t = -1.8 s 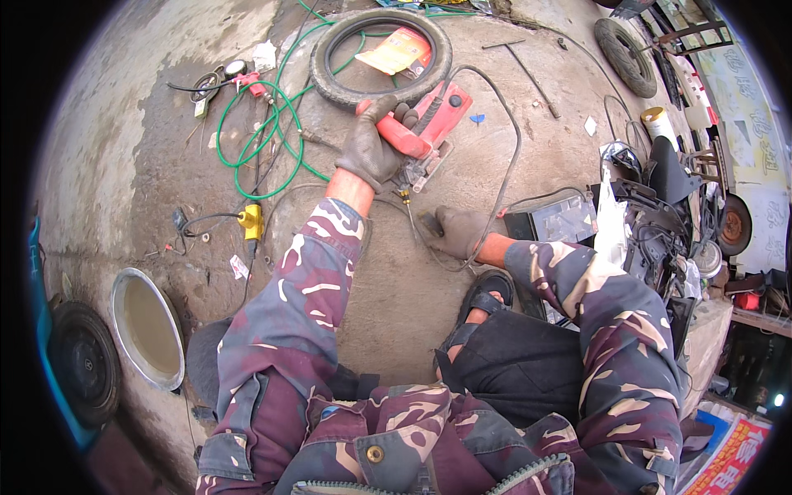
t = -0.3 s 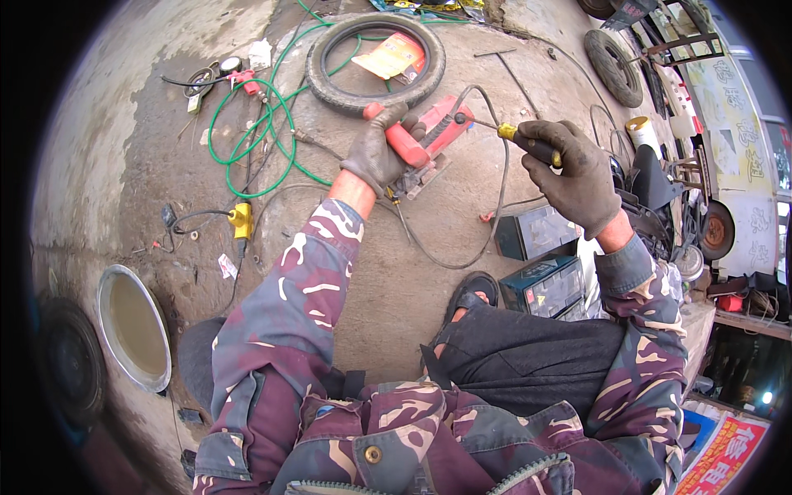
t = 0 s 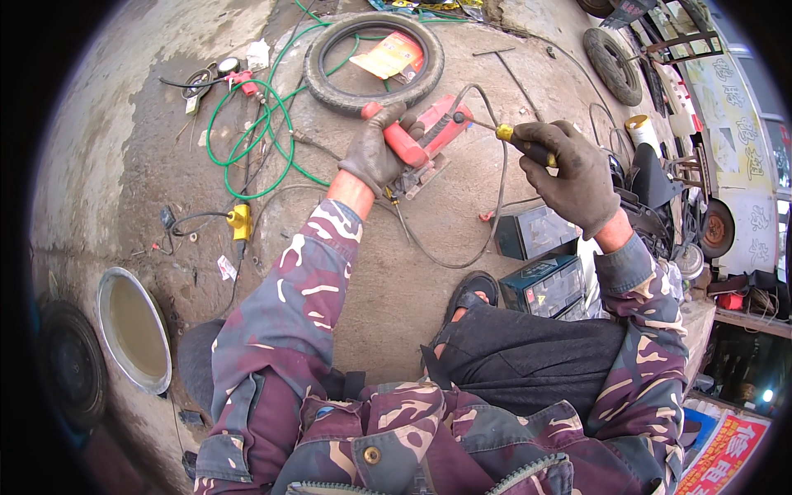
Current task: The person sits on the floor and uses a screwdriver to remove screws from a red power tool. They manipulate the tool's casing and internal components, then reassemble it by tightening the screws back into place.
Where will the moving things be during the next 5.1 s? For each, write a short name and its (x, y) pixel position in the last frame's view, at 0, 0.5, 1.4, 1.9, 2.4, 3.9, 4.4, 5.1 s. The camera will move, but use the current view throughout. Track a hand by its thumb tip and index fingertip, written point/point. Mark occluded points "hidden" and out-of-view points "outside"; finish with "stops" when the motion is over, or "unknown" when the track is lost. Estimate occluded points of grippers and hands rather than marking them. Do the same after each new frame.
red corded power saw: (428, 134) (429, 134) (432, 135) (431, 135) (426, 134) (445, 136) (443, 133) (432, 132)
long yellow and black screwdriver: (507, 132) (502, 136) (494, 137) (500, 137) (501, 139) (516, 162) (506, 149) (515, 153)
left hand: (394, 105)/(402, 107) (397, 105)/(403, 109) (407, 110)/(412, 113) (403, 108)/(409, 114) (396, 108)/(400, 112) (441, 134)/(447, 138) (440, 130)/(446, 135) (416, 125)/(422, 128)
right hand: (530, 159)/(520, 135) (527, 162)/(515, 138) (494, 148)/(511, 125) (507, 153)/(511, 137) (516, 157)/(506, 139) (524, 164)/(516, 164) (527, 173)/(514, 151) (523, 164)/(516, 145)

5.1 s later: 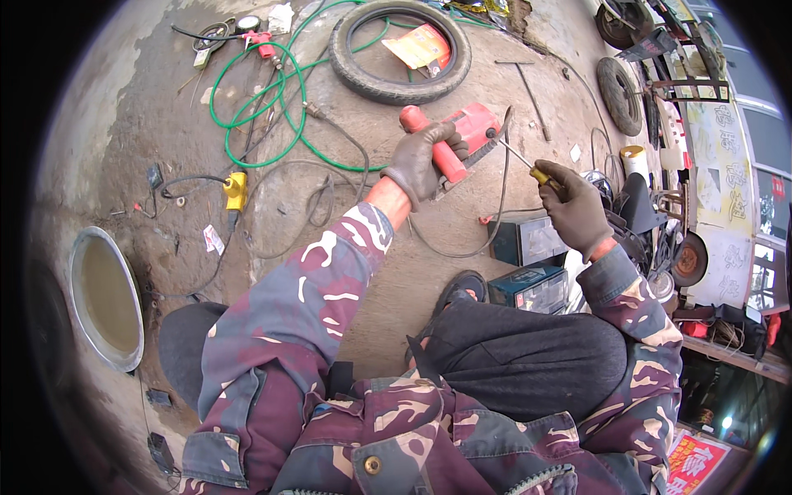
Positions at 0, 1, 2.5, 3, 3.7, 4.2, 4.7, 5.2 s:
red corded power saw: (462, 136) (460, 134) (430, 134) (435, 156) (428, 196) (429, 196) (440, 195) (442, 197)
long yellow and black screwdriver: (536, 173) (531, 177) (517, 149) (475, 151) (444, 206) (481, 166) (488, 171) (490, 164)
left hand: (448, 126)/(452, 130) (448, 133)/(454, 136) (408, 128)/(412, 132) (424, 166)/(439, 170) (426, 172)/(432, 118) (424, 174)/(405, 124) (411, 185)/(406, 140) (412, 171)/(416, 134)
right hand: (542, 186)/(538, 166) (547, 183)/(533, 176) (509, 168)/(505, 170) (454, 180)/(456, 174) (449, 228)/(447, 209) (457, 203)/(454, 183) (475, 204)/(463, 188) (483, 209)/(471, 183)

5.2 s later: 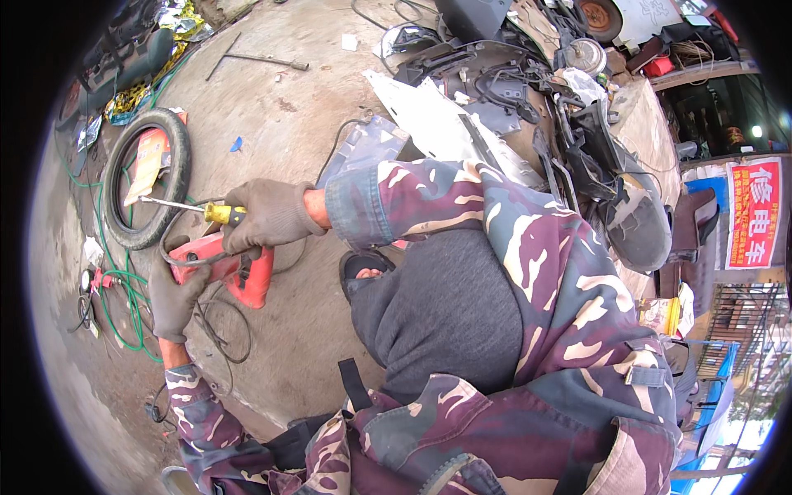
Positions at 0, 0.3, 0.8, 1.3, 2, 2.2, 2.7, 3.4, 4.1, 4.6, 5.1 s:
long yellow and black screwdriver: (208, 212) (216, 203) (237, 253) (228, 231) (217, 244) (219, 243) (224, 241) (235, 226) (217, 227) (224, 229) (226, 222)
left hand: (201, 269)/(183, 240) (205, 262)/(181, 232) (210, 261)/(178, 227) (205, 260)/(177, 230) (206, 264)/(179, 232) (209, 264)/(181, 230) (210, 263)/(181, 230) (214, 261)/(184, 229) (210, 260)/(180, 229) (210, 258)/(180, 227) (210, 252)/(180, 223)
right hand: (232, 254)/(227, 231) (238, 226)/(239, 199) (279, 245)/(242, 226) (256, 224)/(236, 210) (253, 238)/(217, 231) (254, 238)/(219, 228) (261, 233)/(223, 224) (258, 220)/(244, 204) (256, 212)/(213, 223) (252, 223)/(221, 220) (237, 210)/(239, 204)

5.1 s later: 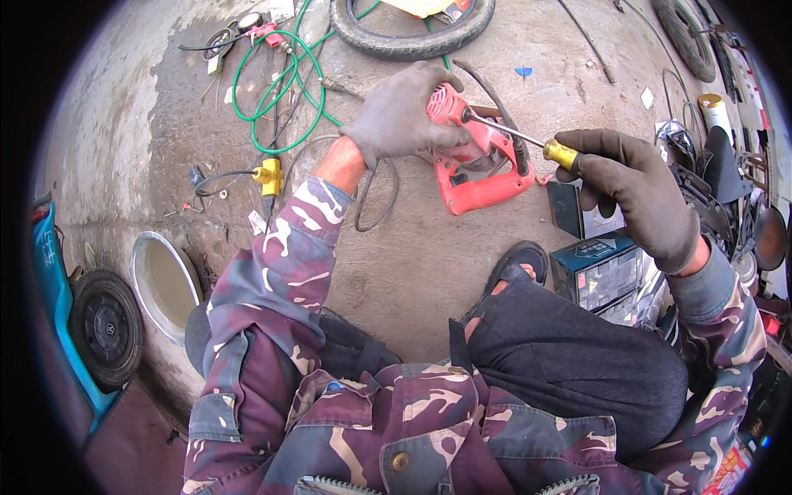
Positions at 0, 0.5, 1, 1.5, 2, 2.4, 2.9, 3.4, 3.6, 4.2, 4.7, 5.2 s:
long yellow and black screwdriver: (548, 147) (549, 157) (541, 146) (548, 160) (539, 152) (538, 149) (543, 147) (542, 157) (544, 152) (544, 154) (548, 164) (552, 173)
left hand: (459, 134)/(449, 80) (461, 143)/(456, 89) (456, 139)/(449, 86) (460, 144)/(457, 93) (454, 137)/(450, 85) (455, 139)/(449, 85) (456, 141)/(451, 89) (456, 142)/(452, 91) (455, 141)/(452, 89) (456, 138)/(452, 86) (459, 143)/(457, 93) (463, 146)/(461, 97)
right hand: (585, 160)/(565, 146) (595, 200)/(557, 167) (569, 173)/(546, 135) (583, 179)/(563, 163) (569, 181)/(558, 145) (578, 183)/(554, 147) (577, 172)/(556, 140) (562, 177)/(563, 163) (573, 178)/(572, 145) (567, 178)/(564, 152) (568, 183)/(562, 182) (574, 183)/(561, 187)

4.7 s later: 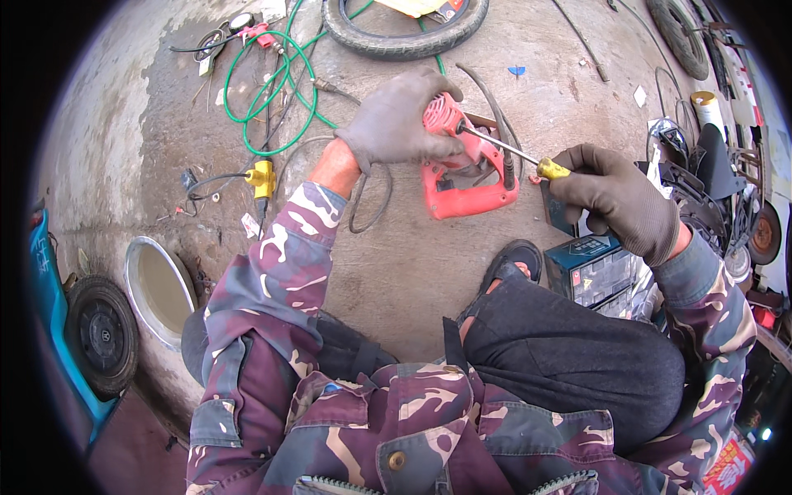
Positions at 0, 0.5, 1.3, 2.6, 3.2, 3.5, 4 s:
long yellow and black screwdriver: (542, 166) (546, 175) (540, 164) (536, 159) (534, 152) (545, 157) (542, 154)
left hand: (453, 145)/(451, 94) (457, 147)/(455, 98) (457, 144)/(451, 93) (452, 138)/(446, 84) (448, 136)/(441, 82) (457, 141)/(451, 91) (458, 135)/(448, 85)
right hand: (562, 185)/(556, 184) (568, 184)/(555, 188) (560, 186)/(558, 176) (557, 182)/(557, 167) (548, 163)/(544, 159) (557, 167)/(553, 165) (550, 153)/(549, 169)

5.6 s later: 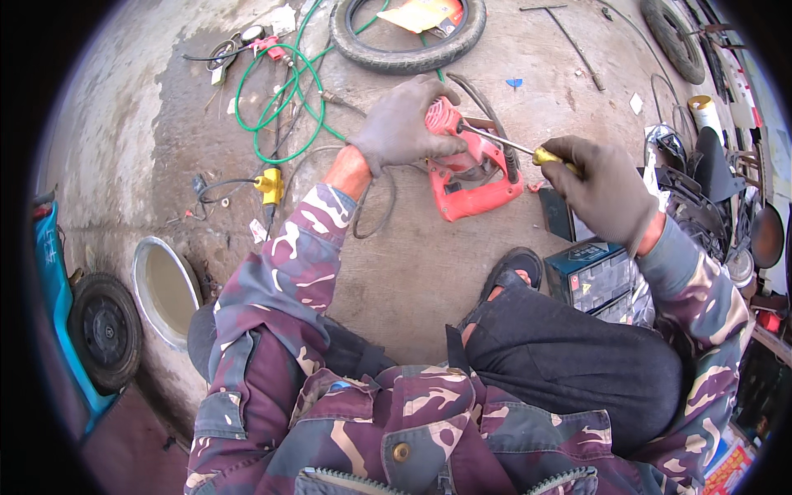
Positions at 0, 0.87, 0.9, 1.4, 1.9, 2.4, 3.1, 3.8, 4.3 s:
red corded power saw: (470, 160) (471, 157) (471, 156) (475, 146) (464, 112) (456, 99) (428, 97) (414, 86) (414, 87)
long yellow and black screwdriver: (537, 155) (536, 144) (537, 144) (556, 125) (561, 130) (551, 139) (534, 164) (495, 152) (488, 151)
left hand: (456, 145)/(447, 97) (454, 141)/(444, 95) (455, 141)/(444, 95) (463, 128)/(442, 83) (446, 98)/(415, 76) (444, 93)/(411, 74) (392, 72)/(404, 76) (384, 71)/(388, 69) (379, 72)/(387, 70)
right hand: (551, 171)/(549, 159) (548, 149)/(549, 147) (547, 148)/(549, 147) (561, 133)/(562, 128) (558, 147)/(554, 144) (550, 158)/(544, 153) (537, 185)/(532, 178) (512, 163)/(501, 166) (506, 156)/(487, 166)

